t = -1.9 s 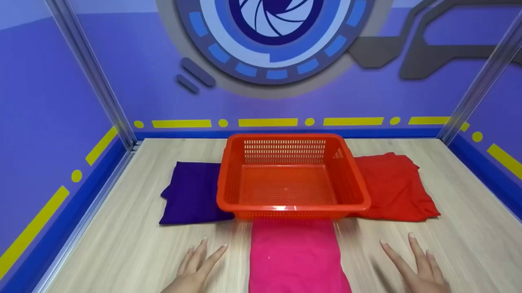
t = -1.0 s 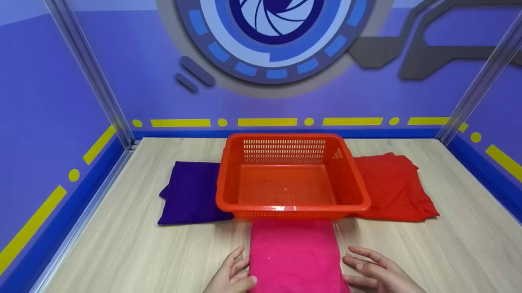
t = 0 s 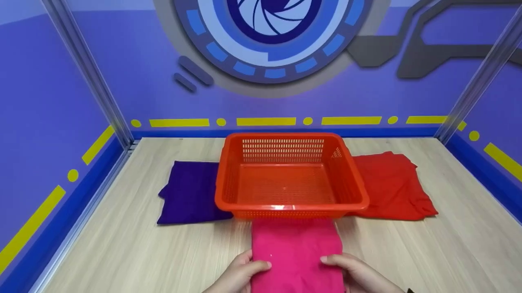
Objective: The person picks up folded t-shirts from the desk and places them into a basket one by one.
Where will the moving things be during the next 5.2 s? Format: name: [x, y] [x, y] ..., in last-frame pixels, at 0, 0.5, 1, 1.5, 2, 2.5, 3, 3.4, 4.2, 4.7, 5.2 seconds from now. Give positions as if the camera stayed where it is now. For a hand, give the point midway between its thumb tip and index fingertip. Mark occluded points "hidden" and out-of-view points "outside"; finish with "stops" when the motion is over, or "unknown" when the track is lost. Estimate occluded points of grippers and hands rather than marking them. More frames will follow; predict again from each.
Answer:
pink folded t-shirt: [296, 259] [297, 261] [300, 267] [301, 260] [293, 230] [288, 185] [286, 164] [284, 165] [283, 175] [281, 181] [283, 183]
left hand: [274, 260] [276, 264] [275, 271] [267, 265] [254, 224] [252, 181] [252, 162] [255, 167] [256, 175] [259, 181] [261, 183]
right hand: [321, 263] [315, 267] [320, 268] [328, 262] [324, 241] [319, 189] [312, 166] [309, 165] [312, 171] [313, 173] [332, 164]

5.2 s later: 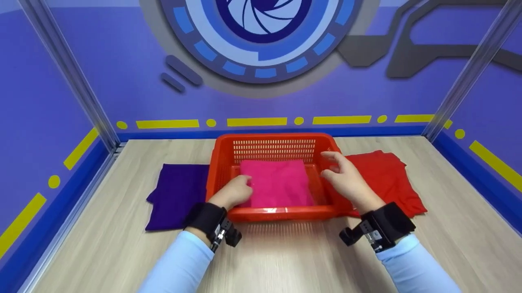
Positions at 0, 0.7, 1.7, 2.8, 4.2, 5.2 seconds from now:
purple folded t-shirt: [184, 195] [184, 195] [185, 195] [183, 223] [206, 270] [257, 272]
left hand: [253, 185] [249, 165] [209, 188] [208, 222] [237, 274] [286, 279]
right hand: [325, 165] [345, 168] [344, 172] stops

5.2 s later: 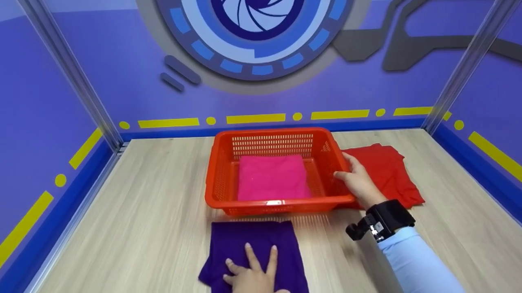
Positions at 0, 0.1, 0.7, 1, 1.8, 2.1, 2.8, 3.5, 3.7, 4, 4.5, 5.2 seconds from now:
purple folded t-shirt: [255, 263] [263, 263] [278, 258] [285, 256] [285, 256] [284, 257] [293, 261] [290, 262] [289, 262] [290, 260] [299, 249] [288, 190]
left hand: [285, 270] [292, 270] [312, 265] [318, 265] [258, 250] [248, 255] [261, 264] [257, 253] [263, 250] [268, 252] [265, 230] [261, 181]
right hand: [340, 165] [340, 165] [340, 165] [340, 165] [341, 164] [350, 176] [325, 250] [312, 255] [311, 255] [314, 252] [330, 246] [312, 174]

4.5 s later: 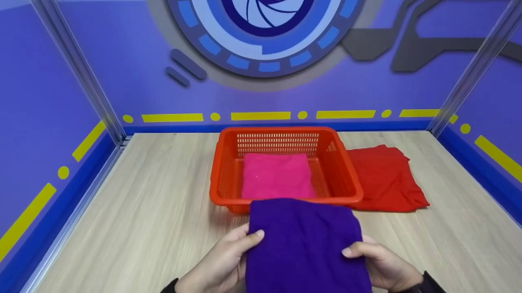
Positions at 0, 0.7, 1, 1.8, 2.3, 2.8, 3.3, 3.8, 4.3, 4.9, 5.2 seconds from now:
purple folded t-shirt: [305, 249] [294, 189] [286, 173] [277, 172] stops
left hand: [271, 229] [268, 180] [261, 169] [252, 168] [247, 168] [251, 172] [252, 182] [253, 184] [246, 166] [223, 163] [221, 164]
right hand: [337, 247] [319, 174] [312, 160] [306, 166] [306, 169] [308, 168] [307, 173] [306, 173] [306, 172] [322, 150] [357, 142]

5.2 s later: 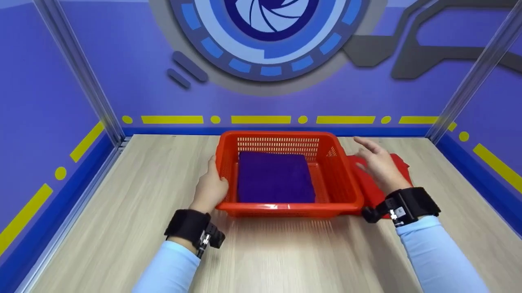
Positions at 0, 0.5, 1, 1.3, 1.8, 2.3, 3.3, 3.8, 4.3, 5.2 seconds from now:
red folded t-shirt: [379, 186] [379, 185] [379, 185] [380, 186] [392, 206] [400, 227] [397, 260] [373, 265] [347, 264] [299, 262]
right hand: [357, 148] [357, 177] [353, 185] [354, 186] [367, 207] [371, 226] [371, 268] [349, 274] [319, 272] [267, 268]

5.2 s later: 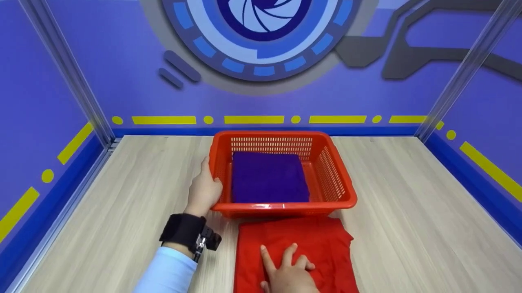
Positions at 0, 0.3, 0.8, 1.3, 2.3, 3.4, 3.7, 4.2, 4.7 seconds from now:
red folded t-shirt: [294, 261] [284, 259] [283, 260] [285, 260] [286, 261] [283, 264] [284, 263] [292, 254] [289, 205]
left hand: [215, 169] [214, 169] [215, 170] [214, 207] unknown
right hand: [263, 268] [253, 266] [261, 270] [290, 259] [321, 247] [314, 251] [319, 248] [334, 231] [334, 181]

